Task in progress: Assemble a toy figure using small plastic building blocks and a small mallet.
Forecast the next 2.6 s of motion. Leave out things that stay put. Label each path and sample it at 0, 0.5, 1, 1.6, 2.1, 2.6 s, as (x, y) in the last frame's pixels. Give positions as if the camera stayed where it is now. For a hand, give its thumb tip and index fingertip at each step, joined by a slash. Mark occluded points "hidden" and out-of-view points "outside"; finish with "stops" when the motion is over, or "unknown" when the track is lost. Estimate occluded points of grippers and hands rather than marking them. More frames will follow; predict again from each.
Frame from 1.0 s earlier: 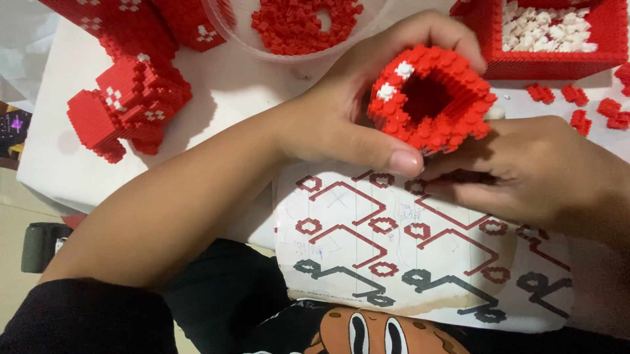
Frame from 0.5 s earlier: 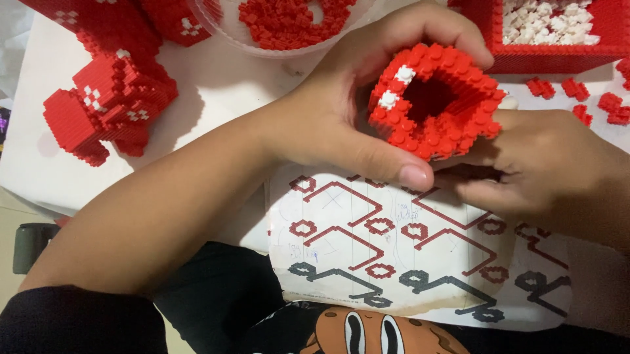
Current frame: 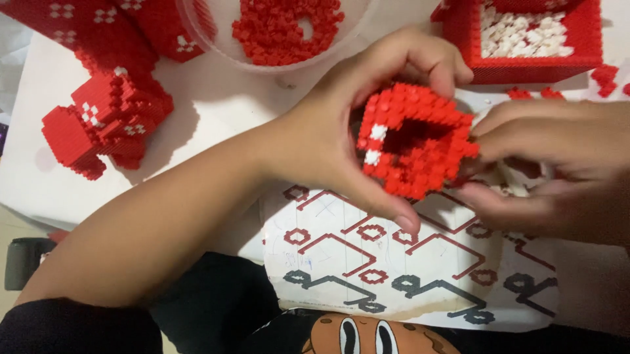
hollow red block assembly with two white studs: (414, 141) (422, 144) (417, 146) (418, 147) (420, 146) (420, 121)
left hand: (406, 233)/(441, 95) (431, 222)/(459, 89) (443, 203)/(456, 95) (447, 211)/(455, 93) (451, 207)/(461, 93) (450, 199)/(451, 90)
right hand: (456, 187)/(457, 171) (467, 191)/(477, 170) (466, 186)/(477, 164) (463, 188)/(481, 167) (459, 183)/(479, 163) (482, 161)/(481, 133)

